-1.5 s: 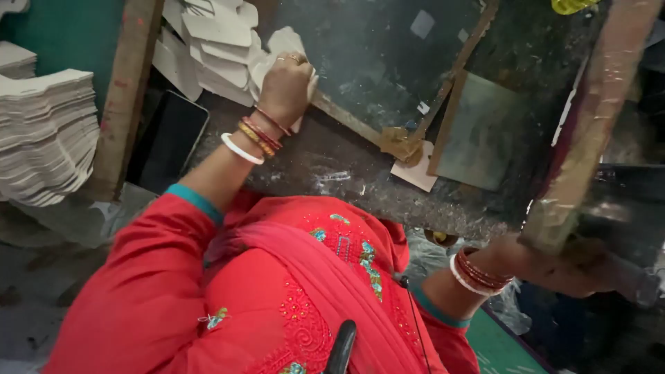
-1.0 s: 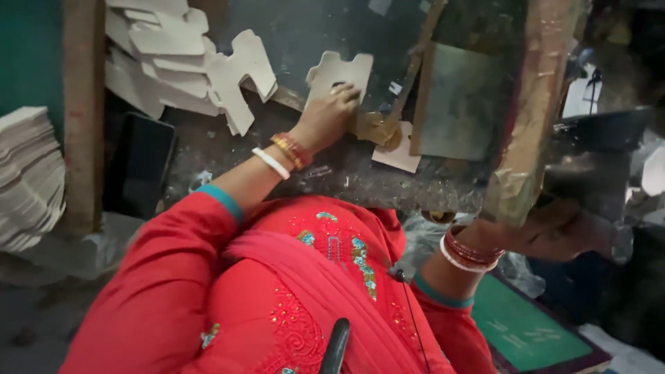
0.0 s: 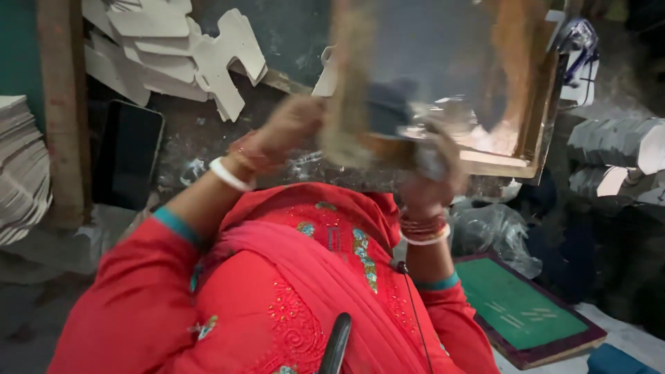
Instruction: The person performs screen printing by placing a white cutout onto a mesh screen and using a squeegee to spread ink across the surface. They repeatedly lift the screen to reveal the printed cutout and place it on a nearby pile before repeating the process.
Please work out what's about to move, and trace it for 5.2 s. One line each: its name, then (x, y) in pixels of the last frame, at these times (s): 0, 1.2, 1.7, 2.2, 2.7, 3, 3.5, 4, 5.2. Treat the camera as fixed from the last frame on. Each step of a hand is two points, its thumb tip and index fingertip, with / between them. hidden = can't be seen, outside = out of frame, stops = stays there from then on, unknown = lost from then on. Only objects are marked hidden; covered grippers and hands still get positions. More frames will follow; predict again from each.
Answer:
wooden screen printing frame: (442, 73) (418, 71) (440, 65) (518, 45) (520, 57) (515, 74) (545, 83) (450, 56) (411, 53)
metal-handled squeegee: (421, 145) (341, 112) (453, 145) (588, 151) (593, 167) (595, 164) (618, 179) (473, 130) (364, 122)
white cardboard cutout: (327, 73) (327, 73) (327, 73) outside hidden hidden hidden hidden hidden
white cardboard cutout: (229, 54) (229, 54) (229, 54) (229, 54) (221, 32) (322, 58) (348, 65) (340, 56) hidden
left hand: (326, 120)/(344, 116) (293, 160)/(266, 136) (331, 162)/(342, 127) outside (231, 32)/(229, 26) (345, 89)/(347, 78) (360, 95)/(364, 95) (344, 156)/(351, 146) (303, 162)/(298, 136)
right hand: (420, 149)/(427, 133) (348, 139)/(330, 114) (454, 160)/(454, 140) (552, 175)/(584, 170) (562, 183)/(614, 195) (539, 168)/(585, 164) (525, 199)/(579, 204) (473, 136)/(472, 115) (373, 143)/(369, 126)

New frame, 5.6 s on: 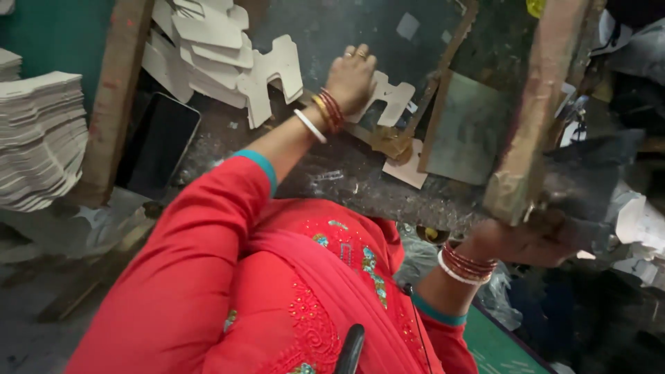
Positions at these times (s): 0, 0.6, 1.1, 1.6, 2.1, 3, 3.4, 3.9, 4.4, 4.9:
wooden screen printing frame: (545, 104) (540, 111) (533, 122) (541, 139) (546, 147) (434, 103) (437, 114) (443, 114) (484, 115) (541, 115)
metal-handled squeegee: (592, 197) (587, 219) (582, 219) (602, 219) (601, 233) (410, 137) (385, 81) (364, 146) (493, 183) (593, 214)
white cardboard cutout: (270, 71) (279, 64) (274, 63) (371, 86) (388, 98) hidden hidden hidden (383, 104) (354, 41)
left hand: (379, 78)/(368, 67) (303, 100)/(295, 80) (295, 90)/(286, 88) (377, 116)/(388, 111) (394, 136)/(395, 133) (323, 171)/(298, 150) (318, 179)/(294, 154) (319, 182)/(294, 157) (383, 179)/(397, 149) (351, 18)/(348, 9)
right hand: (562, 217)/(571, 211) (558, 229)/(582, 226) (562, 232)/(580, 223) (572, 231)/(607, 226) (575, 240)/(603, 239) (422, 152)/(419, 142) (396, 94)/(394, 75) (370, 168)/(359, 147) (489, 194)/(495, 186) (565, 234)/(593, 232)

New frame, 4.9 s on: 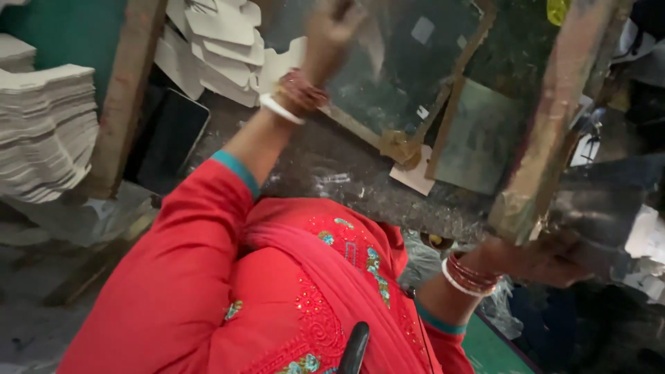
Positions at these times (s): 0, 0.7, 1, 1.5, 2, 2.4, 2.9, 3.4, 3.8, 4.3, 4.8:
wooden screen printing frame: (556, 114) (559, 149) (559, 154) (533, 132) (444, 110) (457, 115) (474, 109) (576, 97) (572, 97) (547, 112) (552, 146)
metal-handled squeegee: (608, 218) (615, 243) (621, 255) (587, 189) (388, 86) (378, 125) (422, 171) (623, 222) (610, 226) (593, 222) (613, 242)
white cardboard cutout: (281, 64) (390, 80) (395, 99) (389, 102) (381, 103) (373, 104) (363, 106) (391, 79) hidden hidden hidden
white cardboard cutout: hidden hidden hidden hidden hidden hidden hidden hidden outside (324, 69) (373, 75)
left hand: (363, 13)/(360, 4) (397, 111)/(407, 108) (397, 132)/(407, 129) (389, 151)/(398, 145) (319, 172)/(298, 149) (319, 178)/(300, 153) (352, 197)/(347, 172) (380, 41)/(378, 35) (258, 33)/(238, 4) (368, 81)/(359, 73) (373, 111)/(383, 103)
right hand: (577, 237)/(607, 237) (575, 250)/(615, 262) (566, 242)/(600, 260) (560, 212)/(599, 208) (397, 98)/(398, 87) (380, 148)/(372, 123) (425, 179)/(429, 169) (553, 233)/(605, 228) (580, 237)/(593, 233) (566, 238)/(585, 229) (555, 230)/(588, 246)

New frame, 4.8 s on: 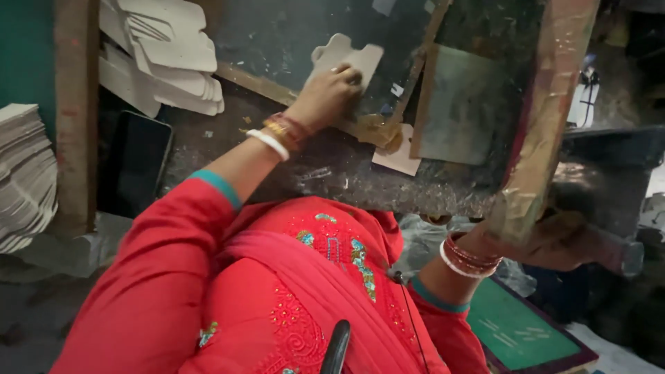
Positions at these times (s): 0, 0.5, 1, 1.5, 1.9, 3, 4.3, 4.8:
wooden screen printing frame: (540, 114) (545, 124) (533, 109) (432, 78) (430, 79) (422, 88) (429, 88) (426, 93)
metal-handled squeegee: (613, 208) (619, 213) (600, 169) (411, 99) (427, 52) (346, 119) (363, 58) (352, 147)
white cardboard cutout: (345, 64) (367, 80) (364, 87) hidden hidden hidden hidden hidden
left hand: (351, 103)/(360, 93) (372, 116)/(379, 115) (369, 124)/(376, 122) (317, 165)/(296, 145) (319, 169)/(295, 149) (318, 167)/(294, 149) (312, 172)/(282, 150) (315, 175)/(284, 157)
right hand: (552, 202)/(587, 215) (584, 227)/(614, 225) (569, 194)/(602, 177) (414, 120)/(413, 104) (418, 67)/(428, 70) (369, 134)/(352, 110) (370, 73)/(358, 54) (360, 168)/(346, 145)

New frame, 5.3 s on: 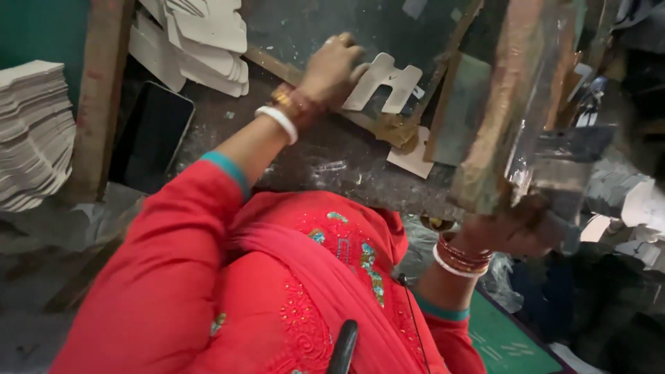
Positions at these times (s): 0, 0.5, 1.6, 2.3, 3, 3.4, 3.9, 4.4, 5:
wooden screen printing frame: (519, 104) (581, 108) (555, 135) (545, 165) (563, 163) (548, 149) (451, 103) (450, 108) (507, 117)
metal-handled squeegee: (566, 187) (615, 208) (606, 233) (606, 268) (622, 255) (612, 214) (385, 108) (372, 138) (531, 189)
white cardboard cutout: hidden hidden (384, 86) (333, 59) (388, 96) (386, 98) hidden hidden (392, 95)
stack of white cutouts: (210, 42) (202, 26) (272, 44) stops
left hand: (367, 69)/(363, 61) outside (395, 70)/(394, 65) (340, 100)/(351, 91) (397, 135)/(401, 129) (387, 135)/(398, 132) (322, 173)/(297, 150) (318, 175)/(294, 150) (376, 110)/(379, 94)
right hand: (537, 192)/(535, 198) (547, 231)/(607, 242) (581, 232)/(609, 231) (567, 250)/(586, 253) (617, 248)/(648, 233) (583, 220)/(616, 209) (399, 125)/(389, 105) (374, 163)/(363, 137) (506, 206)/(529, 202)

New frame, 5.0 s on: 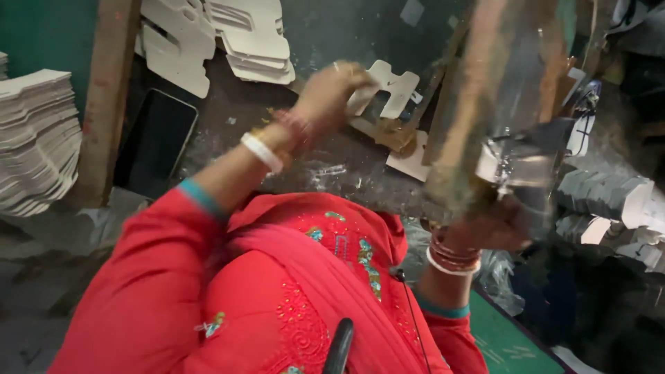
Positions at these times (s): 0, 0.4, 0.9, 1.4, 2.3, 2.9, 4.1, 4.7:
wooden screen printing frame: (504, 104) (568, 83) (557, 91) (546, 116) (538, 134) (452, 90) (444, 94) (506, 102)
metal-handled squeegee: (530, 177) (622, 200) (605, 214) (611, 214) (613, 195) (447, 123) (372, 138) (557, 168)
white cardboard cutout: (387, 87) (353, 6) hidden hidden hidden hidden hidden hidden
white cardboard cutout: (251, 23) (251, 23) (247, 18) (336, 83) (389, 79) hidden hidden (398, 84)
left hand: (371, 103)/(374, 87) outside (271, 45)/(265, 38) (347, 107)/(353, 101) (388, 112)/(400, 111) (326, 161)/(306, 142) (324, 168)/(295, 147) (370, 108)/(381, 99)
right hand: (505, 195)/(529, 189) (574, 219)/(611, 219) (577, 220)/(609, 222) (543, 190)/(583, 221) (580, 211)/(620, 218) (457, 145)/(456, 129) (375, 157)/(367, 139) (528, 168)/(557, 168)

